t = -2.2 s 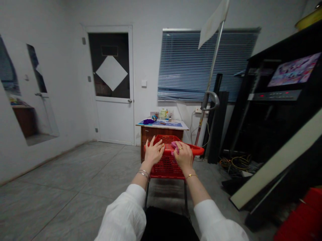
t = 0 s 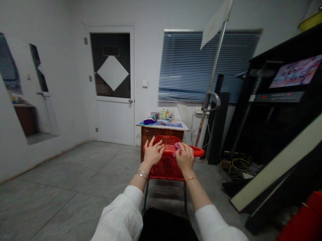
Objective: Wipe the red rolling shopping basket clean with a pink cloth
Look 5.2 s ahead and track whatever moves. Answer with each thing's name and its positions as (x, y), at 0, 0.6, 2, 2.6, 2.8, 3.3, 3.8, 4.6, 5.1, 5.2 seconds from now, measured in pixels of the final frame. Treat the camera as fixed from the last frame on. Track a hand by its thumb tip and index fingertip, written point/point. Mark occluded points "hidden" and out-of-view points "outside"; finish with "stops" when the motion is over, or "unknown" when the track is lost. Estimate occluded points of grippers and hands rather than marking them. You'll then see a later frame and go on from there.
red rolling shopping basket: (169, 163) (168, 164) (165, 165) (170, 162) (171, 164) (172, 164) (171, 164) (167, 168) (178, 178) (180, 177)
pink cloth: (177, 147) (177, 147) (169, 149) (188, 151) (187, 151) (192, 152) (192, 153) (181, 166) (180, 162) (177, 160)
left hand: (164, 148)/(165, 146) (164, 148)/(165, 146) (162, 147)/(164, 146) (161, 144)/(163, 140) (170, 145)/(170, 141) (170, 148)/(172, 146) (168, 148)/(170, 146) (157, 145)/(159, 143) (173, 160)/(172, 151) (166, 156)/(167, 149)
right hand: (179, 150)/(178, 143) (179, 150)/(178, 143) (172, 153)/(169, 144) (190, 151)/(189, 146) (190, 151)/(188, 145) (194, 151)/(193, 146) (194, 152)/(192, 146) (186, 165)/(183, 156) (185, 153)/(180, 152) (183, 154)/(178, 153)

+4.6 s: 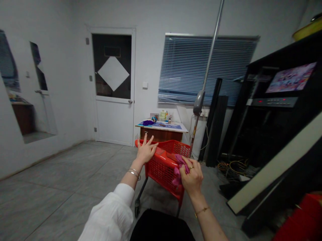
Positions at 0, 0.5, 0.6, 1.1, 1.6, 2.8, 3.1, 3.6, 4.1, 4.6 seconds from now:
red rolling shopping basket: (166, 169) (177, 179) (178, 178) (185, 177) (185, 177) (186, 174) (182, 176) (181, 176) stops
pink cloth: (180, 167) (179, 163) (176, 161) (165, 161) (160, 152) (161, 140) (162, 128) stops
left hand: (156, 146)/(159, 144) (172, 161)/(171, 152) (165, 157)/(166, 150) (153, 155)/(148, 146) (149, 154)/(145, 144) (152, 157)/(150, 148) stops
right hand: (185, 166)/(182, 158) (184, 154)/(179, 153) (181, 155)/(177, 154) (165, 160)/(169, 151) (162, 156)/(164, 145) (163, 147)/(161, 137) (165, 135)/(162, 124) (166, 138)/(161, 128) stops

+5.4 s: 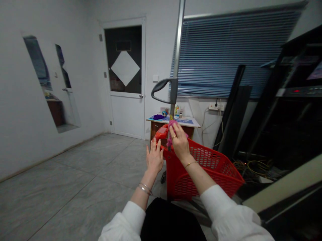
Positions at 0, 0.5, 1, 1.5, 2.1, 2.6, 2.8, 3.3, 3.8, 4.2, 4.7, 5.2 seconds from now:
red rolling shopping basket: (194, 167) (192, 173) (193, 172) (193, 172) (193, 173) (193, 173) (199, 171) (197, 171) (198, 171) (193, 169) (184, 171) (182, 168)
pink cloth: (171, 129) (172, 118) (173, 113) (173, 115) (172, 115) (173, 113) (172, 126) (174, 150) (175, 149) (196, 161) (185, 161) (193, 168)
left hand: (162, 150)/(160, 140) (161, 150)/(160, 140) (162, 150)/(160, 140) (162, 149)/(160, 141) (162, 149)/(160, 141) (162, 150)/(161, 141) (162, 150)/(161, 141) (162, 149)/(161, 141) (163, 149)/(161, 140) (167, 150)/(163, 139) (177, 156)/(174, 147) (169, 154)/(167, 146)
right hand: (173, 137)/(170, 127) (174, 126)/(170, 116) (175, 119)/(171, 108) (175, 123)/(171, 112) (174, 122)/(171, 112) (175, 122)/(173, 110) (174, 130)/(171, 120) (173, 153)/(173, 147) (172, 151)/(172, 146) (197, 161)/(197, 160) (186, 163)/(186, 158) (194, 171)/(192, 164)

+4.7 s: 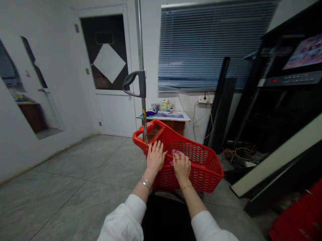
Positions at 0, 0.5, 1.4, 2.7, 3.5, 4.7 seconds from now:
pink cloth: (175, 155) (182, 161) (176, 157) (175, 157) (178, 158) (181, 157)
left hand: (166, 151)/(163, 143) (158, 151)/(155, 142) (162, 152)/(159, 144) (163, 152)/(160, 144) (164, 154)/(164, 147) (165, 154)/(165, 148)
right hand: (175, 157)/(175, 153) (183, 164)/(181, 158) (177, 160)/(177, 154) (176, 158)/(176, 153) (179, 160)/(178, 154) (183, 159)/(183, 155)

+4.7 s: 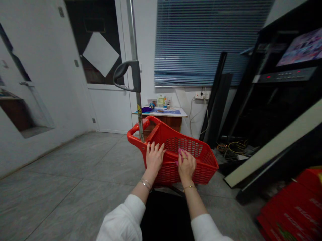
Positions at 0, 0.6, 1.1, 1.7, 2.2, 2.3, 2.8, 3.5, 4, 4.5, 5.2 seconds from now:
pink cloth: (180, 153) (182, 155) (203, 160) (203, 160) (178, 154) (191, 157) (175, 154) (180, 155) (170, 151) (181, 154) (174, 152)
right hand: (182, 155)/(182, 150) (184, 156)/(184, 151) (206, 160)/(207, 157) (204, 160)/(205, 156) (180, 156)/(179, 150) (194, 158)/(193, 153) (175, 154)/(173, 148) (179, 155)/(177, 149) (171, 152)/(171, 147) (183, 155)/(183, 149) (177, 153)/(177, 148)

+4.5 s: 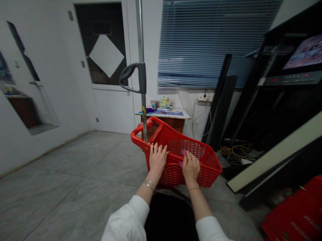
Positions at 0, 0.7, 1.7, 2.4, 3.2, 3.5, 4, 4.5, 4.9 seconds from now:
pink cloth: (184, 156) (177, 154) (199, 160) (200, 160) (197, 159) (175, 154) (173, 153) (194, 159) (187, 157)
right hand: (185, 157)/(186, 151) (179, 155)/(179, 149) (201, 161)/(201, 155) (203, 161)/(202, 155) (198, 159)/(198, 154) (177, 156)/(176, 149) (176, 155)/(176, 148) (196, 158)/(196, 153) (190, 158)/(189, 152)

